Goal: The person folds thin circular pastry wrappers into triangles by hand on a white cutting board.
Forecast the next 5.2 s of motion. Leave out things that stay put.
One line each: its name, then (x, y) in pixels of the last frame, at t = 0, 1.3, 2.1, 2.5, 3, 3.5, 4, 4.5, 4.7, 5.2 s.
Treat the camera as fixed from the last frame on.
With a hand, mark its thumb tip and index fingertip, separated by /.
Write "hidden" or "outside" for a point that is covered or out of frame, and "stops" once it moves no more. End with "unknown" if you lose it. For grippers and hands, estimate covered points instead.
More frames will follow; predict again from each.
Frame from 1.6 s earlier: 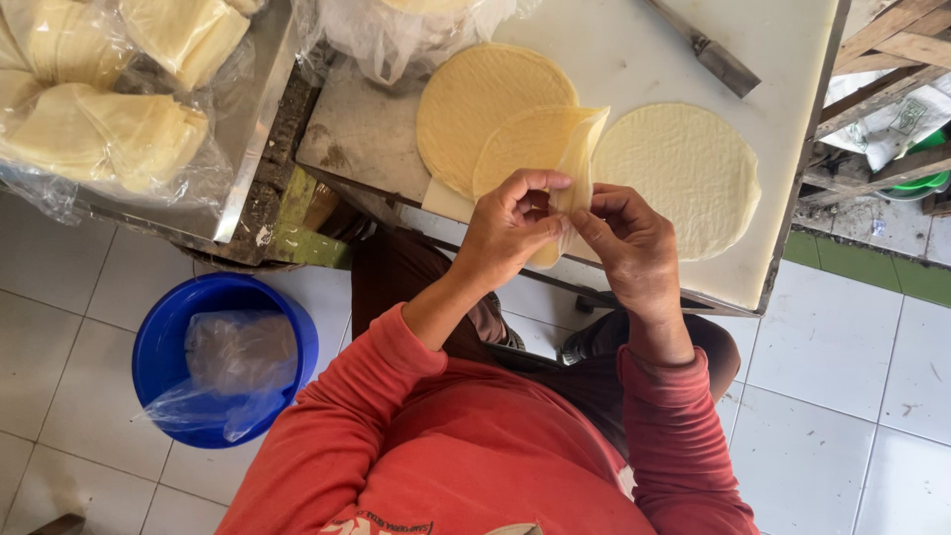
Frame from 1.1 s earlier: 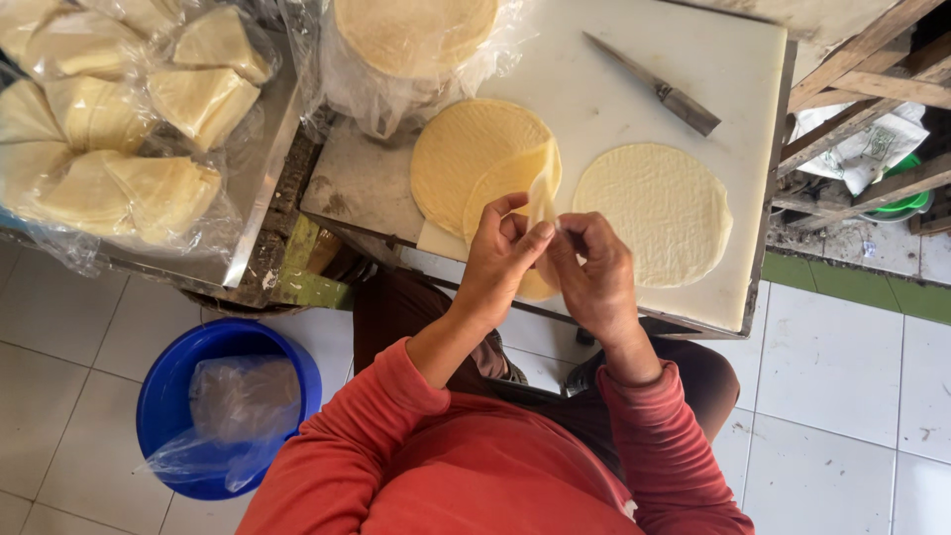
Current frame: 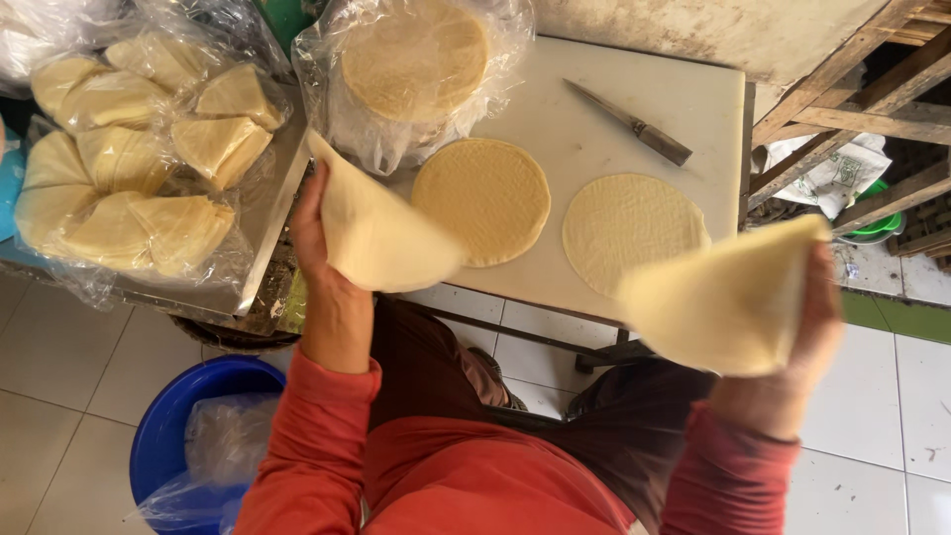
thin round pastry wrapper: (728, 302) (646, 235) stops
thin round pastry wrapper: (379, 230) (570, 352) (519, 424) (527, 421) (491, 438) (491, 453) (496, 475) (494, 470) stops
thin round pastry wrapper: (379, 230) (570, 352) (519, 424) (527, 421) (491, 438) (491, 453) (496, 475) (494, 470) stops
left hand: (316, 163)/(334, 149) (505, 333)/(534, 328) (459, 387)/(475, 353) outside/(510, 485) (472, 426)/(500, 399) (481, 451)/(492, 421) (489, 460)/(501, 420) (483, 462)/(505, 430) stops
right hand: (821, 254)/(797, 235) (623, 303)/(625, 302) (538, 407)/(539, 402) (558, 407)/(525, 395) (521, 427)/(516, 390) (498, 452)/(501, 438) (518, 460)/(500, 448) (520, 451)/(506, 446) (523, 451)/(503, 440) (528, 445)/(506, 437)

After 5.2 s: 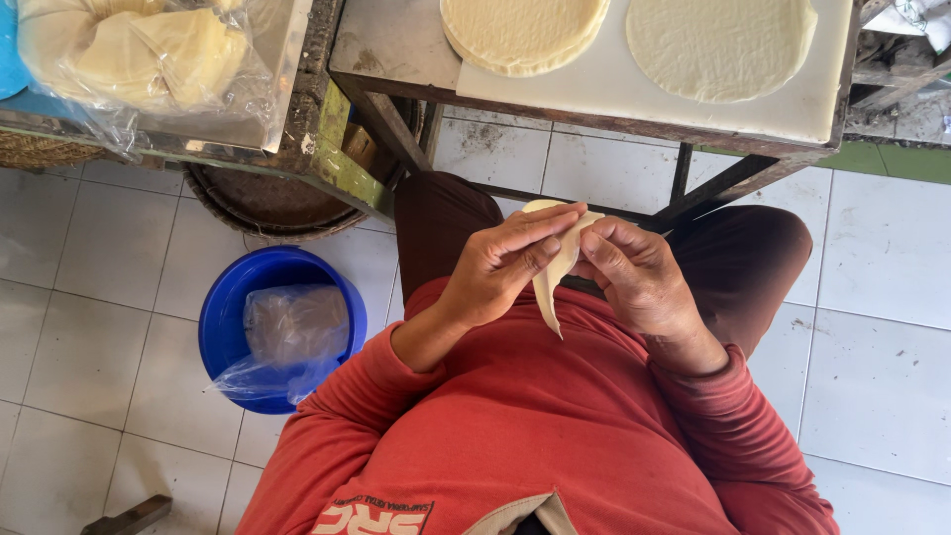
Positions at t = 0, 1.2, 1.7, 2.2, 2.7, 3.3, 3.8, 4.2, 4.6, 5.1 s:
thin round pastry wrapper: (557, 260) (587, 243) (590, 233) (574, 262) (587, 255) (623, 182) (657, 206) (667, 199) (696, 191) (698, 207)
thin round pastry wrapper: (557, 260) (587, 243) (590, 233) (574, 262) (583, 255) (611, 177) (650, 206) (662, 198) (690, 190) (692, 206)
left hand: (555, 248)/(576, 219) (576, 264)/(581, 225) (568, 252)/(564, 244) (551, 238)/(562, 235) (563, 238)/(577, 240) (618, 189)/(615, 194) (654, 188)/(651, 188) (666, 159)/(667, 172) (693, 161)/(691, 172) (728, 149)/(717, 167)
right hand: (597, 241)/(572, 238) (567, 247)/(588, 240) (565, 250)/(585, 244) (576, 247)/(582, 244) (594, 238)/(598, 242) (649, 204)/(664, 193) (683, 176)/(673, 179) (683, 181)/(673, 175) (726, 172)/(708, 176) (732, 191)/(716, 188)

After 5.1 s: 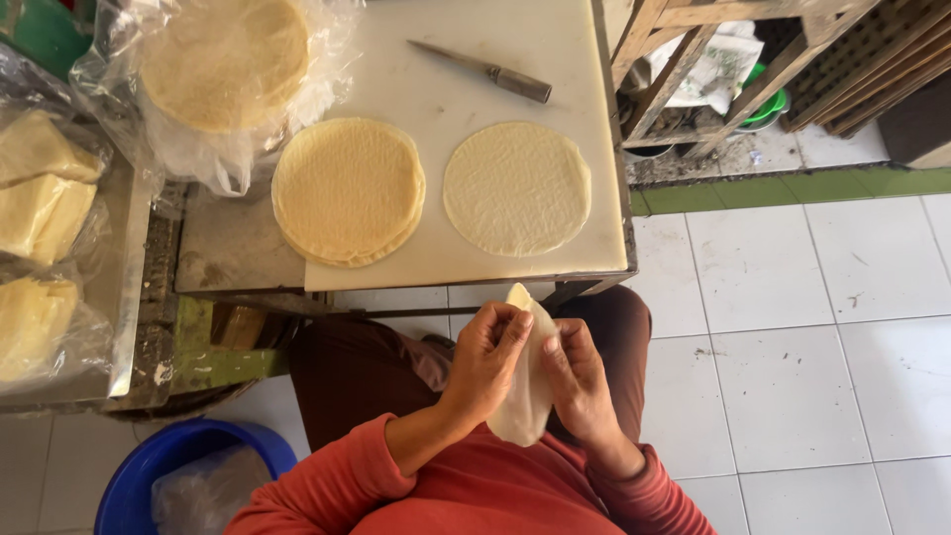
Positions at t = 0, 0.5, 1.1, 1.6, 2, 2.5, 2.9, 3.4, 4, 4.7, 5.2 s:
thin round pastry wrapper: (525, 367) (564, 347) (578, 364) (574, 372) (682, 266) (503, 191) (509, 205) (512, 202) (510, 200) (506, 188) (506, 188)
thin round pastry wrapper: (519, 367) (557, 346) (522, 362) (393, 371) (268, 398) (246, 405) (260, 384) (273, 392) (278, 392) (473, 318) (461, 325)
left hand: (530, 318)/(531, 325) (559, 319)/(561, 323) (502, 297)/(550, 296) (297, 324)/(316, 308) (212, 358)/(231, 328) (190, 374)/(208, 360) (195, 370)/(230, 341) (218, 373)/(243, 347) (229, 362)/(249, 349) (425, 343)/(419, 313) (410, 287)/(468, 259)
right hand: (550, 343)/(540, 337) (581, 330)/(562, 336) (622, 323)/(595, 310) (662, 322)/(634, 310) (699, 198)/(692, 225) (468, 234)/(477, 223) (552, 167)/(560, 163) (559, 152)/(569, 153) (559, 146)/(569, 138) (464, 312)/(458, 263) (529, 290)/(552, 248)

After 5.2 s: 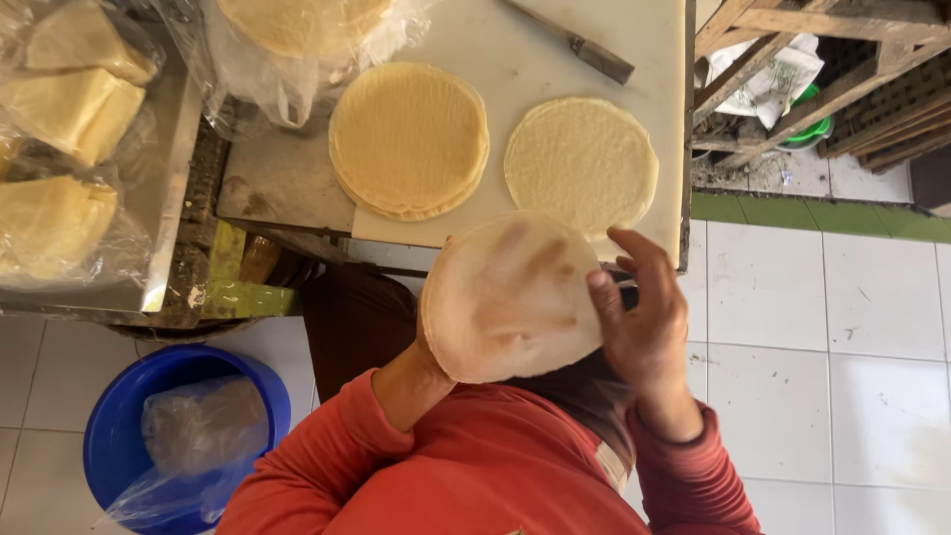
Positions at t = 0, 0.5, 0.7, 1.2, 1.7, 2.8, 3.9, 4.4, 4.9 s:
thin round pastry wrapper: (514, 297) (573, 255) (589, 177) (583, 177) (581, 175) (572, 174) (563, 183) stops
left hand: (470, 249)/(533, 231) (513, 224)/(545, 197) (548, 168)/(532, 137) (524, 168)/(522, 117) (528, 165)/(521, 127) (523, 172)/(521, 136) (522, 211)/(511, 175) (449, 205)/(426, 173) (405, 211)/(442, 193)
right hand: (592, 274)/(621, 235) (642, 229)/(637, 226) (639, 159)/(654, 143) (641, 162)/(652, 135) (624, 178)/(659, 127) (604, 120)/(609, 116) (543, 167)/(541, 126) (468, 145)/(458, 135) (449, 84)/(440, 78)

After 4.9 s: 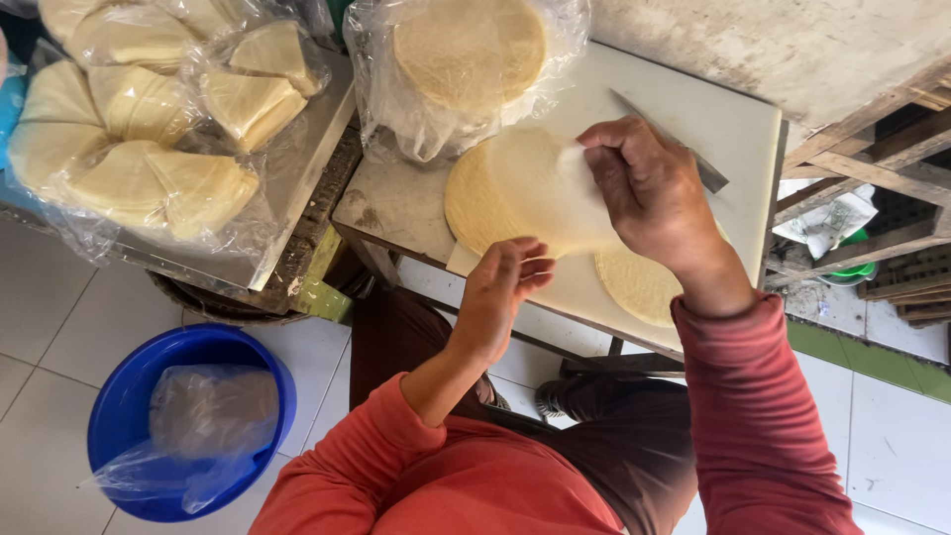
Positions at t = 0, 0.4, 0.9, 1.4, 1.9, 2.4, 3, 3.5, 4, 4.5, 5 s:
thin round pastry wrapper: (550, 193) (563, 276) (555, 294) (461, 267) (479, 251) (486, 243) stops
left hand: (508, 249)/(535, 240) (490, 222)/(581, 221) (468, 258)/(537, 249) (425, 286)/(450, 274) (444, 310)/(451, 302) (463, 302)/(473, 296) (464, 299)/(472, 293) (466, 303)/(468, 289) (466, 306)/(469, 294) (451, 308)/(453, 300) (447, 295)/(441, 294)
right hand: (596, 153)/(592, 147) (541, 388)/(527, 369) (635, 300)/(631, 292) (481, 259)/(482, 240) (466, 303)/(461, 289) (466, 307)/(468, 283) (478, 307)/(479, 273) (480, 308)/(475, 268) (477, 307)/(474, 270) (458, 303)/(460, 277) (462, 292)/(464, 273)

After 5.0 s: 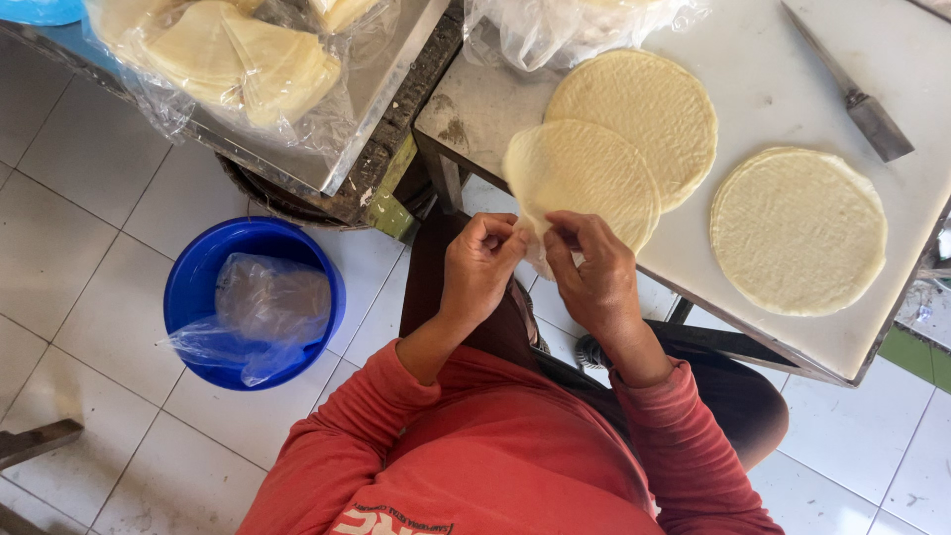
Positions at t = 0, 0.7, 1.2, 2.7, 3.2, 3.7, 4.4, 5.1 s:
left hand: (525, 235)/(518, 233) (526, 229)/(524, 215) (517, 231)/(527, 219) (521, 236)/(529, 223) (516, 234)/(525, 224) (506, 205)/(511, 207) (530, 210)/(530, 199) (542, 201)/(548, 195)
right hand: (546, 235)/(552, 214) (537, 221)/(540, 208) (528, 231)/(537, 213) (541, 222)/(550, 212) (539, 217)/(544, 209) (555, 204)/(562, 201) (568, 194)/(574, 188) (565, 202)/(574, 185)

